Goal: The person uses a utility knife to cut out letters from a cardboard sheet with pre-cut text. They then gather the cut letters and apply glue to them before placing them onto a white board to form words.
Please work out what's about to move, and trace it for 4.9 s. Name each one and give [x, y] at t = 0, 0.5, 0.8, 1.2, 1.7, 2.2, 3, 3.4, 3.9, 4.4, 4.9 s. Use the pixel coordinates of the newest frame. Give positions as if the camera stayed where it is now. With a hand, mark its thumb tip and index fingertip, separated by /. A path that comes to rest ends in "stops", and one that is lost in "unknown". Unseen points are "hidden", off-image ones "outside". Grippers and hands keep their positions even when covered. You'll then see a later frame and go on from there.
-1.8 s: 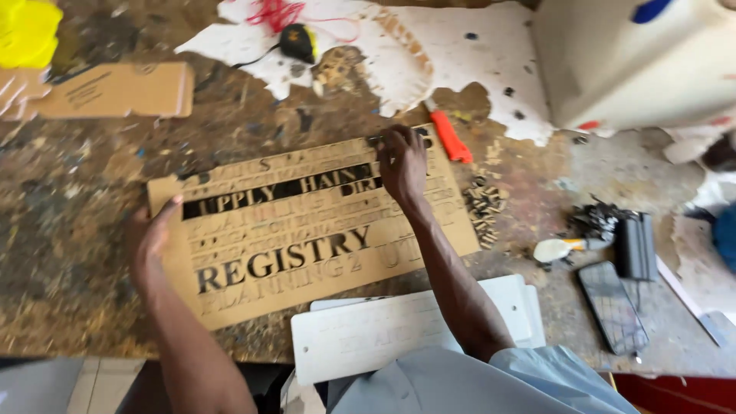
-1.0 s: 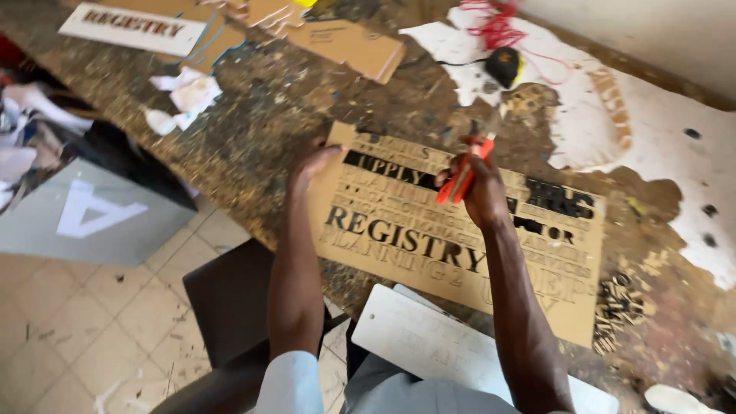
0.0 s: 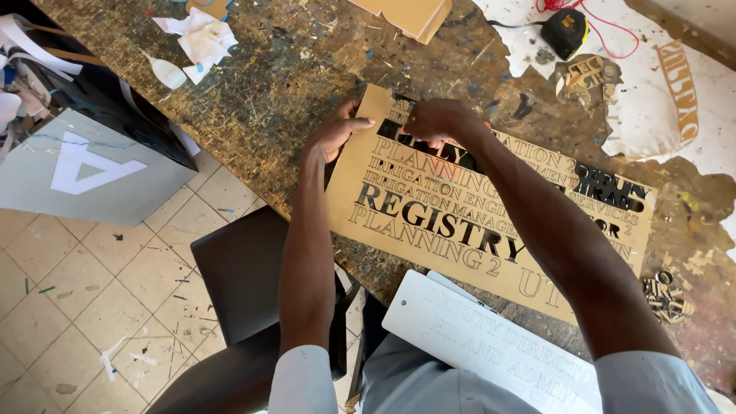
orange utility knife: [446, 138] [452, 133] [453, 132] [462, 145] [458, 149] [477, 145] [485, 163] [488, 160] [499, 167] [505, 170] [512, 166]
right hand: [410, 133]/[418, 143] [400, 141]/[415, 147] [411, 137]/[426, 144] [415, 147]/[427, 154] [404, 148]/[418, 157] [432, 145]/[442, 154] [432, 157]/[449, 170] [438, 148]/[452, 162] [452, 155]/[466, 167] [451, 163]/[469, 175] [457, 160]/[472, 172]

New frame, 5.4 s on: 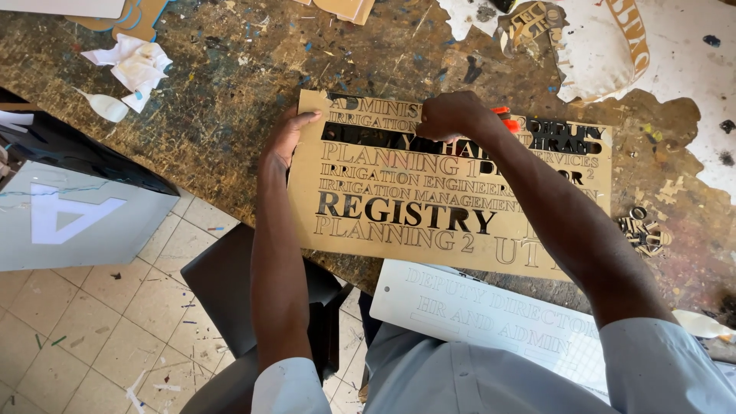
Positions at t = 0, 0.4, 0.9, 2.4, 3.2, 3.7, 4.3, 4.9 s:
orange utility knife: [474, 123] [471, 125] [460, 124] [486, 140] [506, 149] [497, 154] [502, 156] [505, 152]
left hand: [322, 117]/[320, 106] [321, 117]/[318, 105] [322, 118]/[321, 106] [286, 146]/[303, 143] [326, 115]/[299, 105] [329, 105]/[309, 118] [315, 101]/[309, 123] [320, 106]/[311, 124]
right hand: [421, 128]/[435, 138] [418, 132]/[432, 136] [411, 134]/[423, 134] [437, 94]/[437, 114] [457, 135]/[462, 135] [451, 142]/[459, 140] [451, 144]/[460, 140] [459, 143]/[468, 142]

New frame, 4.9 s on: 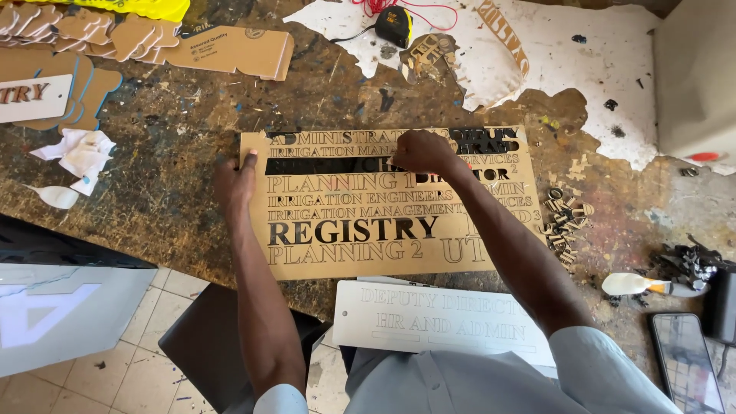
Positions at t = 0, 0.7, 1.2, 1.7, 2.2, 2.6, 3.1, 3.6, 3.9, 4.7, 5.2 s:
orange utility knife: [435, 161] [444, 158] [447, 156] [447, 175] [454, 174] [453, 172] [449, 169] [454, 162] [455, 163] [468, 175] [467, 171]
right hand: [391, 161]/[401, 159] [396, 163]/[408, 163] [403, 153]/[418, 161] [413, 164]/[419, 169] [412, 172]/[425, 173] [413, 171]/[424, 173] [411, 170]/[420, 171] [407, 163]/[422, 160] [415, 170]/[426, 170] [433, 162]/[441, 168] [426, 166]/[436, 170]

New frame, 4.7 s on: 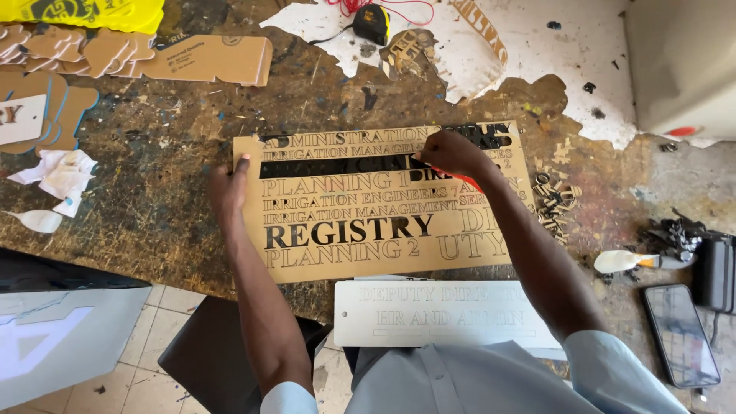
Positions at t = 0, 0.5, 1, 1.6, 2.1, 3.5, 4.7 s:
brown cardboard sheet with pre-cut text: [382, 200] [381, 201] [382, 200] [383, 201] [381, 201] [383, 187] [355, 201]
orange utility knife: [455, 170] [454, 167] [452, 164] [505, 190] [506, 202] [549, 193] [507, 215]
left hand: [249, 161]/[247, 177] [250, 155]/[247, 169] [249, 154]/[247, 168] [251, 166]/[249, 177] [240, 160]/[243, 171] [184, 140]/[202, 152] [245, 139]/[206, 114]
right hand: [420, 160]/[429, 166] [413, 164]/[424, 168] [415, 159]/[422, 158] [485, 156]/[481, 168] [483, 166]/[483, 164] [534, 153]/[538, 160] [475, 193]/[483, 189]

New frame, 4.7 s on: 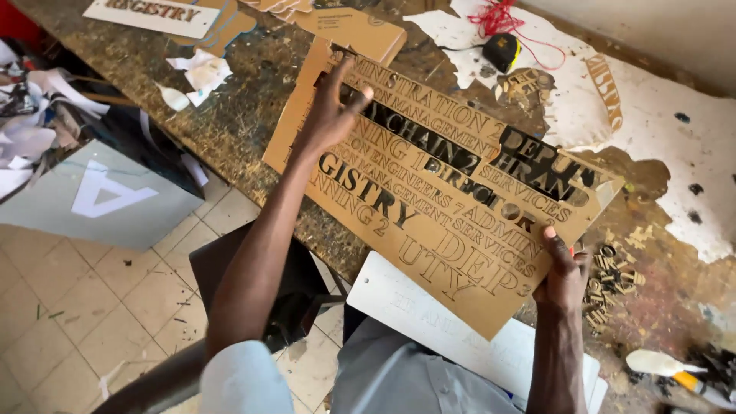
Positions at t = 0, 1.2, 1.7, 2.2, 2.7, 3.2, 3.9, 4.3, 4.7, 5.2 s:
brown cardboard sheet with pre-cut text: [435, 184] [386, 142] [306, 107] [227, 26] outside outside outside outside outside outside
orange utility knife: [572, 259] hidden hidden [309, 164] [243, 107] [245, 77] [264, 67] [267, 61] [320, 98] [471, 220]
left hand: [371, 92]/[349, 61] [372, 216]/[356, 195] [291, 180]/[285, 170] [227, 106]/[222, 97] [231, 71]/[219, 66] [225, 44]/[207, 35] [239, 50]/[222, 40] [209, 19]/[203, 20] [277, 46]/[287, 43] [376, 69]/[386, 64]
right hand: [548, 225]/[556, 226] [491, 194]/[493, 189] [422, 169]/[420, 161] [293, 138]/[307, 131] [232, 72]/[246, 69] [237, 46]/[245, 44] [256, 43]/[257, 45] [257, 31]/[258, 39] [312, 57]/[304, 58] [466, 163]/[469, 157]

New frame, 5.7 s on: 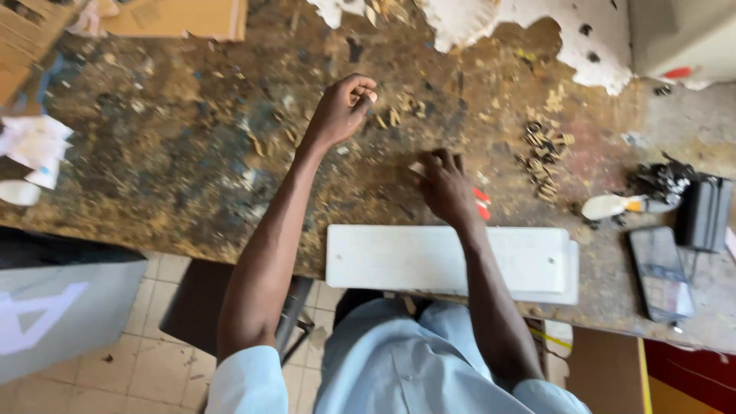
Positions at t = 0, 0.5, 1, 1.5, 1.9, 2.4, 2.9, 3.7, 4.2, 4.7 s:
bunch of small cut-out letters: [385, 118] [385, 118] [401, 132] [409, 144] [365, 162] [352, 171] [347, 172] [367, 164] [364, 173] [360, 181]
left hand: [369, 99]/[375, 88] [389, 135]/[391, 112] [396, 126]/[396, 109] [396, 122]/[394, 97] [287, 120]/[274, 89] [275, 150]/[264, 126] [278, 152]/[274, 138] [274, 120]/[271, 101] [298, 143]/[295, 127] [305, 146]/[298, 139]
right hand: [418, 180]/[420, 157] [419, 169]/[423, 141] [412, 113]/[412, 95] [416, 111]/[396, 108] [330, 132]/[327, 130] [307, 148]/[311, 138] [319, 145]/[316, 141] [352, 121]/[337, 123] [351, 129]/[336, 131] [343, 139]/[331, 141]

